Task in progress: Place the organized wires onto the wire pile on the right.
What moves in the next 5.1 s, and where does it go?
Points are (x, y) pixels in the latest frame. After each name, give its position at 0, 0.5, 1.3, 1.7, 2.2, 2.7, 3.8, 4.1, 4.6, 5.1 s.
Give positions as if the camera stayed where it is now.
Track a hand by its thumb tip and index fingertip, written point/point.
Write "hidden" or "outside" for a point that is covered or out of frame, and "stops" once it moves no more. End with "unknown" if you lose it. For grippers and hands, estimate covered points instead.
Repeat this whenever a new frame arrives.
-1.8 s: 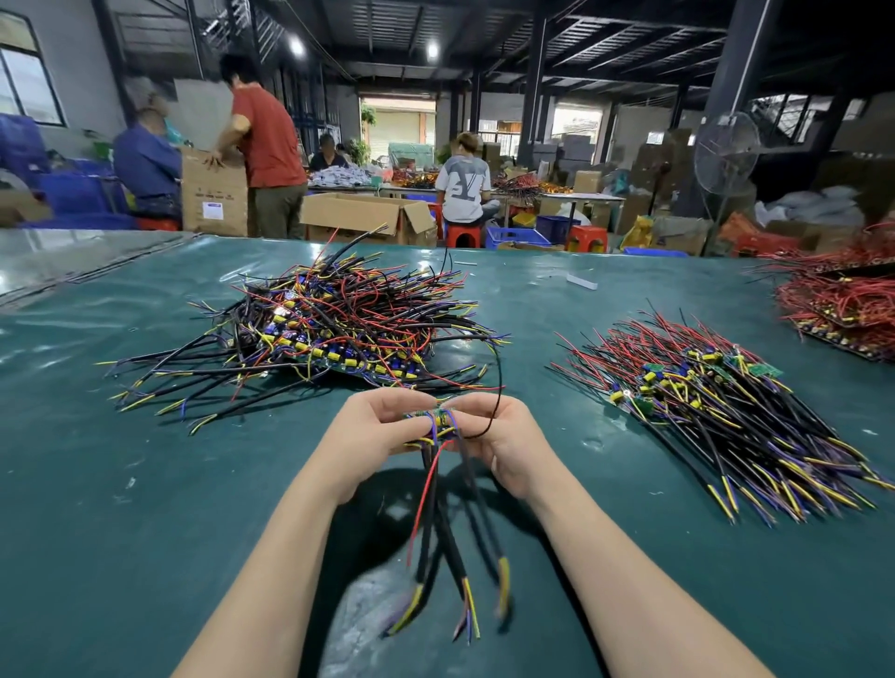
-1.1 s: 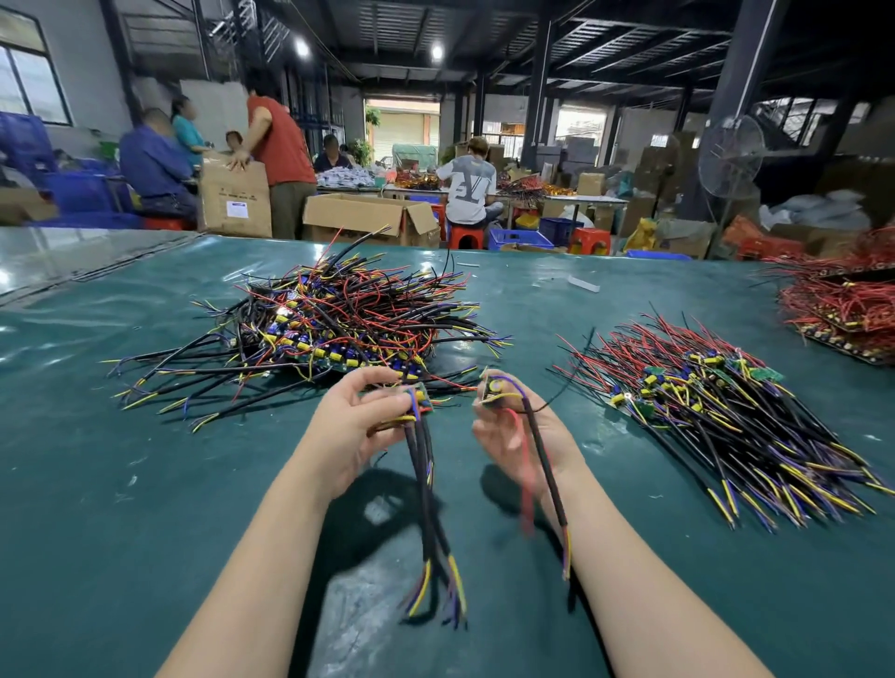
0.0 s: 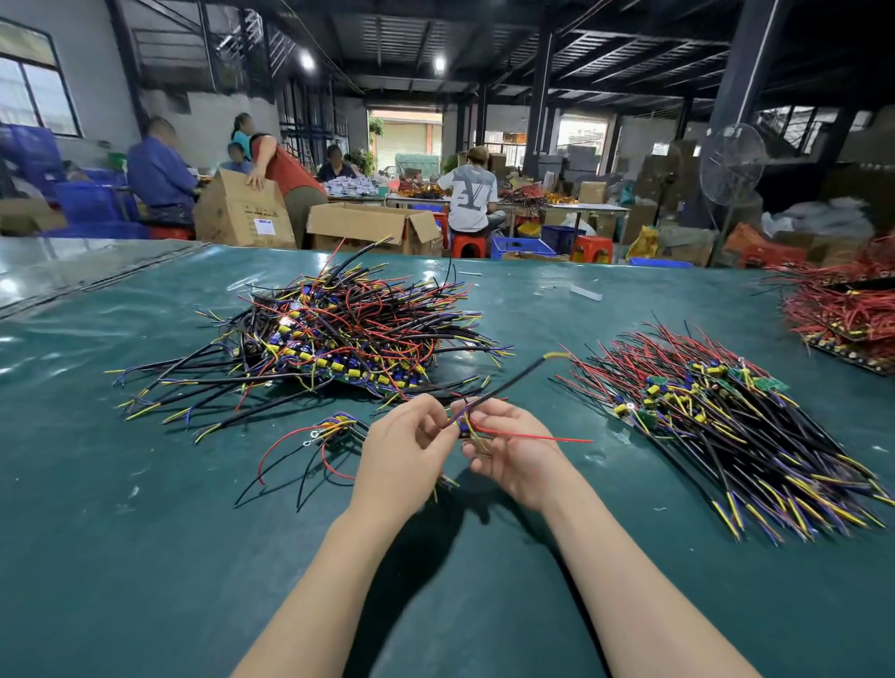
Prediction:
small circuit board with red and black wires and a sleeved cable: (463, 425) (467, 429) (453, 452) (436, 454) (439, 449) (437, 453) (439, 455) (431, 454) (419, 445) (426, 446)
left hand: (455, 422)/(447, 434) (461, 446)/(466, 437) (454, 452)/(459, 441) (430, 445)/(440, 444) (441, 429)/(442, 436) (440, 432)/(443, 436) (456, 434)/(464, 444) (442, 435)/(449, 450) (445, 423)/(449, 430) (444, 419)/(449, 421)
right hand: (463, 424)/(449, 413) (469, 412)/(473, 403) (454, 430)/(453, 415) (445, 438)/(452, 427) (446, 427)/(451, 409) (456, 424)/(452, 447) (462, 416)/(458, 408) (460, 415)/(462, 414) (465, 412)/(465, 414) (466, 407)/(472, 403)

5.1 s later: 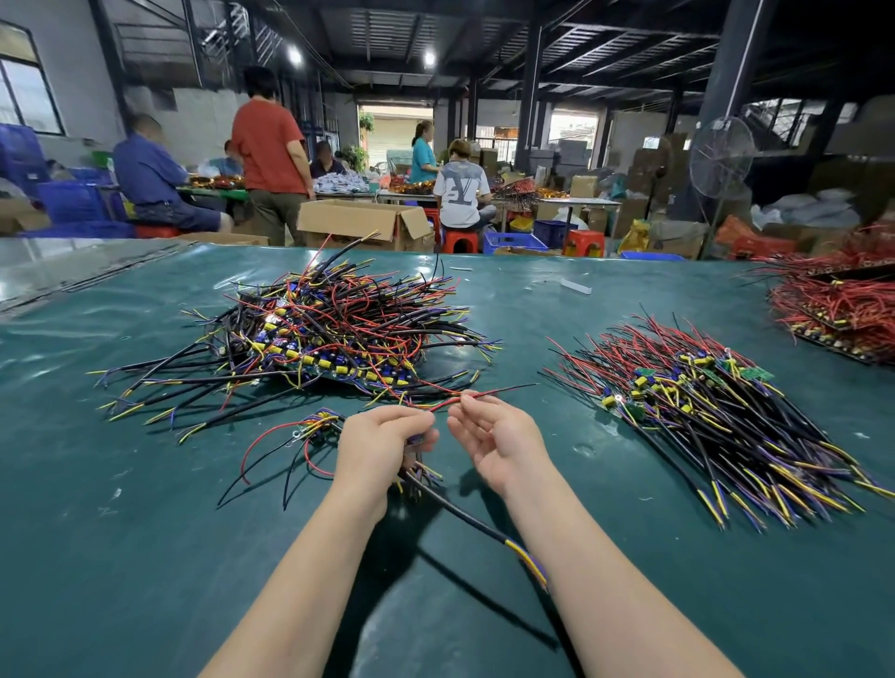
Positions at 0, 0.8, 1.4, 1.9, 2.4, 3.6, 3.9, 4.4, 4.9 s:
small circuit board with red and black wires and a sleeved cable: (413, 445) (411, 454) (424, 458) (413, 454) (427, 443) (410, 433) (420, 425) (426, 436) (418, 441)
left hand: (430, 417)/(435, 419) (441, 431)/(446, 437) (448, 442)/(465, 446) (434, 434)/(445, 431) (439, 432)/(444, 428) (419, 412)/(421, 407) (424, 413)/(426, 409) (436, 420)/(438, 417) (416, 430)/(430, 422)
right hand: (452, 405)/(459, 400) (502, 392)/(502, 393) (514, 396)/(512, 396) (526, 386)/(516, 392) (522, 381)/(509, 391) (432, 408)/(437, 410) (435, 400)/(436, 405) (434, 401)/(428, 407) (420, 417)/(411, 419)

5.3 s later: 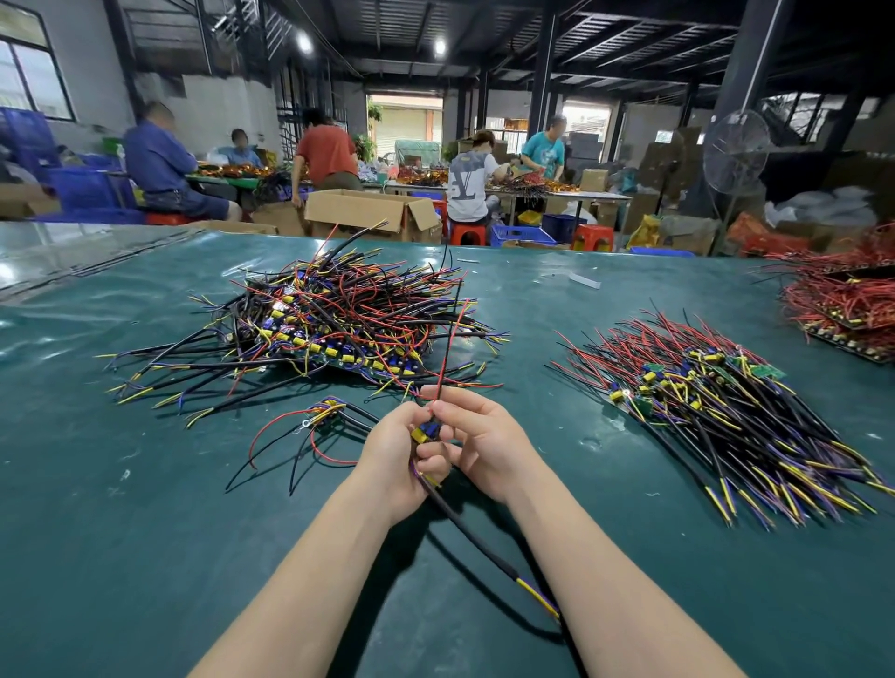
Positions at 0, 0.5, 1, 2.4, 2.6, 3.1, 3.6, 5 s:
small circuit board with red and black wires and a sleeved cable: (425, 432) (435, 433) (435, 435) (426, 444) (428, 447) (430, 450) (426, 449) (423, 426)
left hand: (430, 416)/(440, 416) (437, 415)/(440, 419) (442, 414)/(448, 412) (434, 422)/(444, 426) (435, 425)/(458, 420) (436, 432)/(462, 429) (446, 428)/(447, 433) (429, 412)/(432, 413)
right hand: (423, 409)/(414, 394) (435, 404)/(429, 401) (443, 400)/(444, 397) (441, 407)/(448, 401) (454, 405)/(458, 394) (474, 391)/(482, 385) (526, 373)/(521, 373) (434, 399)/(444, 395)

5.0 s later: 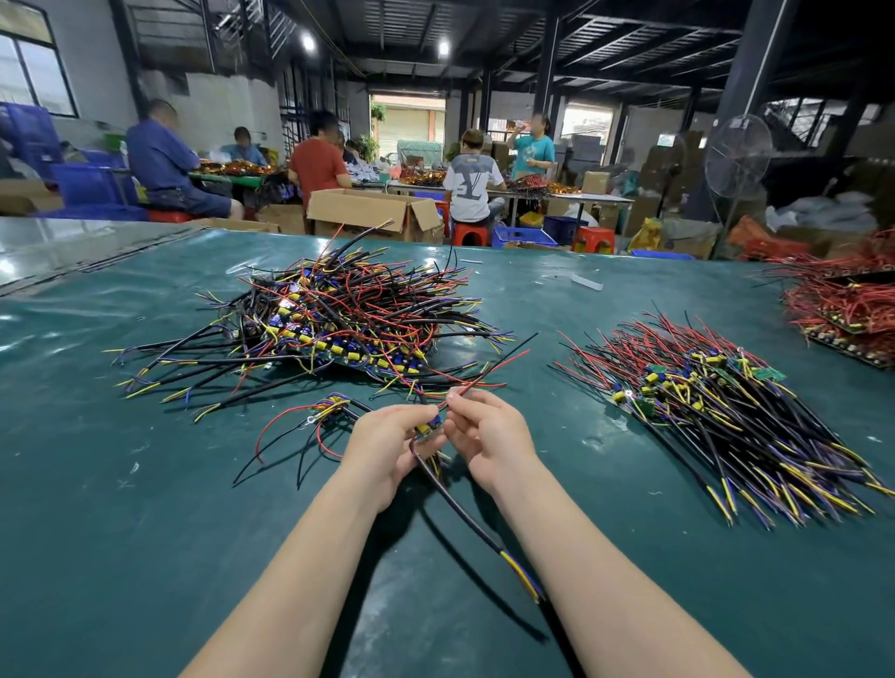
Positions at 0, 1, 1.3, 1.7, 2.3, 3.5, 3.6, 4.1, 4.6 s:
small circuit board with red and black wires and a sleeved cable: (431, 424) (421, 424) (423, 425) (434, 427) (438, 443) (451, 455) (438, 434) (408, 395) (426, 409)
left hand: (436, 410)/(439, 411) (430, 406)/(435, 407) (429, 405)/(438, 410) (445, 403)/(453, 406) (453, 424)/(459, 433) (480, 432)/(484, 440) (450, 404)/(451, 408) (392, 368)/(388, 379) (425, 409)/(425, 399)
right hand: (441, 397)/(451, 393) (426, 411)/(427, 403) (429, 398)/(425, 393) (435, 395)/(436, 391) (471, 380)/(474, 376) (540, 368)/(524, 382) (516, 362)/(492, 391) (415, 410)/(416, 429) (415, 444)/(432, 451)

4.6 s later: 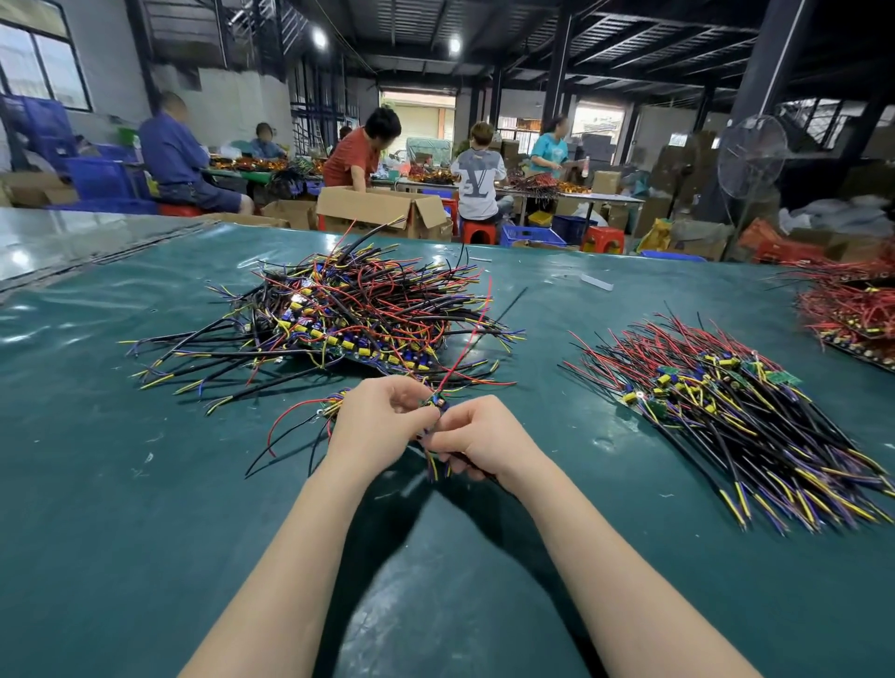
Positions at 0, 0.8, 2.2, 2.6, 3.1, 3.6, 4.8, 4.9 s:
small circuit board with red and black wires and a sleeved cable: (435, 407) (417, 379) (402, 377) (408, 384) (375, 377) (368, 374) (290, 373) (284, 375)
left hand: (433, 407)/(434, 396) (425, 376)/(428, 376) (410, 372)/(384, 360) (411, 377)/(386, 359) (382, 366)/(355, 352) (377, 366)/(351, 350) (303, 362)/(272, 360) (298, 364)/(268, 363)
right hand: (423, 442)/(440, 449) (450, 392)/(472, 374) (423, 396)/(420, 413) (414, 413)/(401, 421) (398, 422)/(387, 433) (384, 438)/(368, 437) (398, 444)/(418, 480) (400, 459)/(404, 490)

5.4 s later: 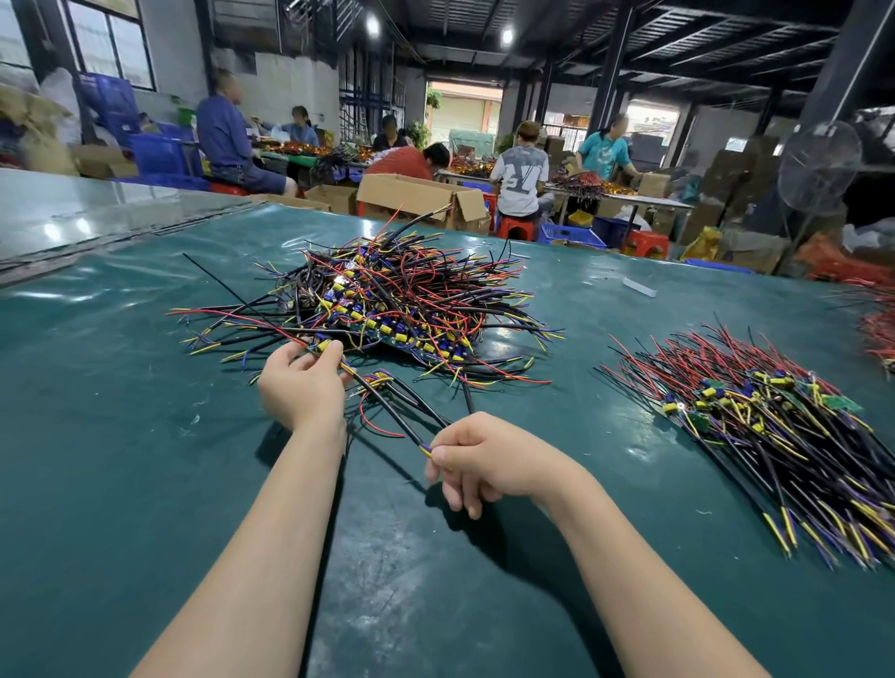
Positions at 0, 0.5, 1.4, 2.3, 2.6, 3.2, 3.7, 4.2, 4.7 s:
small circuit board with red and black wires and a sleeved cable: (324, 350) (313, 351) (318, 350) (305, 353) (299, 357) (323, 355) (334, 346) (323, 355) (353, 359)
left hand: (335, 341)/(304, 340) (332, 344)/(303, 348) (330, 343)/(294, 344) (319, 344)/(288, 345) (309, 347)/(276, 348) (339, 347)/(315, 346) (340, 323)/(324, 331) (327, 331)/(314, 336) (374, 336)/(354, 331)
right hand: (437, 453)/(434, 479) (399, 480)/(405, 500) (357, 491)/(370, 504) (399, 429)/(429, 459) (400, 425)/(435, 460) (391, 475)/(415, 507) (358, 463)/(361, 490) (373, 447)/(412, 485) (400, 432)/(414, 494)

